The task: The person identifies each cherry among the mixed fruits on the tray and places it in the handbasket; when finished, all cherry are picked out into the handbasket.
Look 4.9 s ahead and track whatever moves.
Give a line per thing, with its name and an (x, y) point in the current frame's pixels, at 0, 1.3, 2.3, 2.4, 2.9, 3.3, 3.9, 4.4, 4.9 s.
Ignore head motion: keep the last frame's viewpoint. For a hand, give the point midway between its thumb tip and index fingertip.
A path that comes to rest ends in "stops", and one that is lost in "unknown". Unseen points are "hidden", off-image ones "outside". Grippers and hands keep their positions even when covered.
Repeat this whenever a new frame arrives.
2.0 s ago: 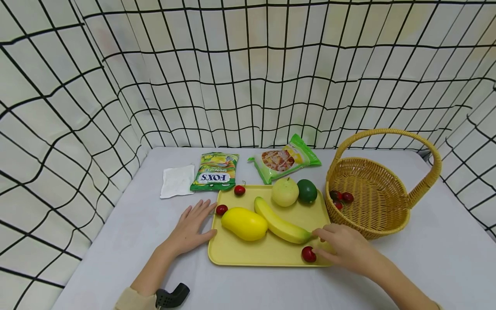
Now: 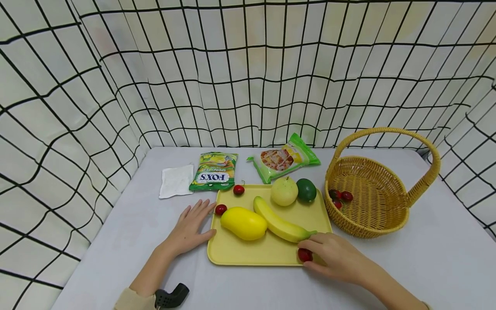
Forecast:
red cherry: (305, 254) (321, 223) (333, 211) (336, 208) (341, 204) (343, 202) stops
right hand: (292, 256) (307, 225) (319, 212) (324, 210) (329, 205) (332, 202) stops

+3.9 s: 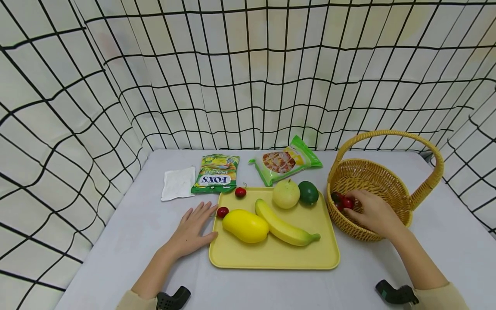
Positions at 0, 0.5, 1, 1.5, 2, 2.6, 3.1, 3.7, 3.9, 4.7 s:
right hand: (335, 203) (336, 203) (336, 204) (336, 206) (335, 202) (333, 199) (320, 203) (302, 206) (294, 207) (258, 213)

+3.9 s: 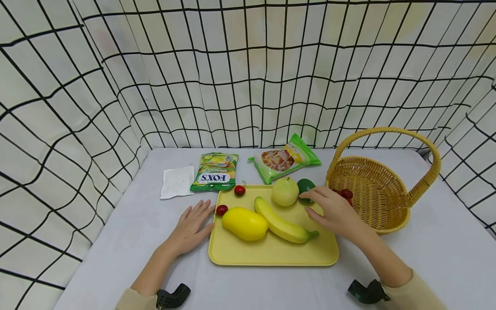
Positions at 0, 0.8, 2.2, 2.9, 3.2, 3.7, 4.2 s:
right hand: (293, 204) (257, 210) (213, 206) (210, 209) (212, 212) (211, 210) (211, 206)

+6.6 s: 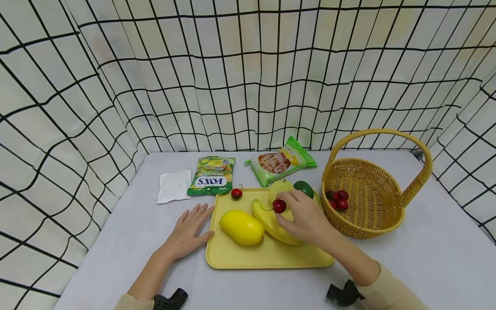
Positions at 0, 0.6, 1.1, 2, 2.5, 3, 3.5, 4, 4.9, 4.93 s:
red cherry: (279, 206) (311, 201) (335, 196) (347, 200) (345, 202) (349, 204) (351, 207) (351, 206) (344, 211) (344, 211)
right hand: (267, 207) (298, 201) (323, 196) (335, 200) (333, 203) (331, 208) (333, 210) (333, 209) (332, 202) (332, 202)

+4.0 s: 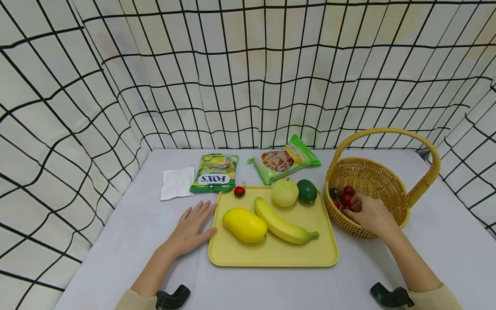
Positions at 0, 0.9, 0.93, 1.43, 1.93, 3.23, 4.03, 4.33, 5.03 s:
right hand: (337, 209) (336, 202) (335, 201) (324, 198) (313, 196) (265, 201) (243, 196) (236, 195) (231, 194)

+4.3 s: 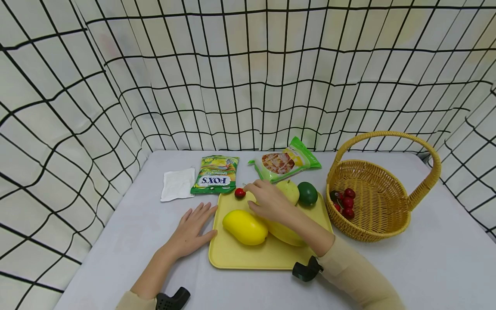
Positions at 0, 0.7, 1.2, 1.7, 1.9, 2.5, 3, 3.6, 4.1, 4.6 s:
red cherry: (239, 193) (240, 193) (239, 194) (240, 194) (243, 196) (244, 196) (244, 195) (244, 194) (251, 194) (268, 196)
right hand: (237, 197) (231, 196) (231, 194) (231, 194) (232, 196) (234, 196) (233, 195) (233, 195) (241, 196) (256, 198)

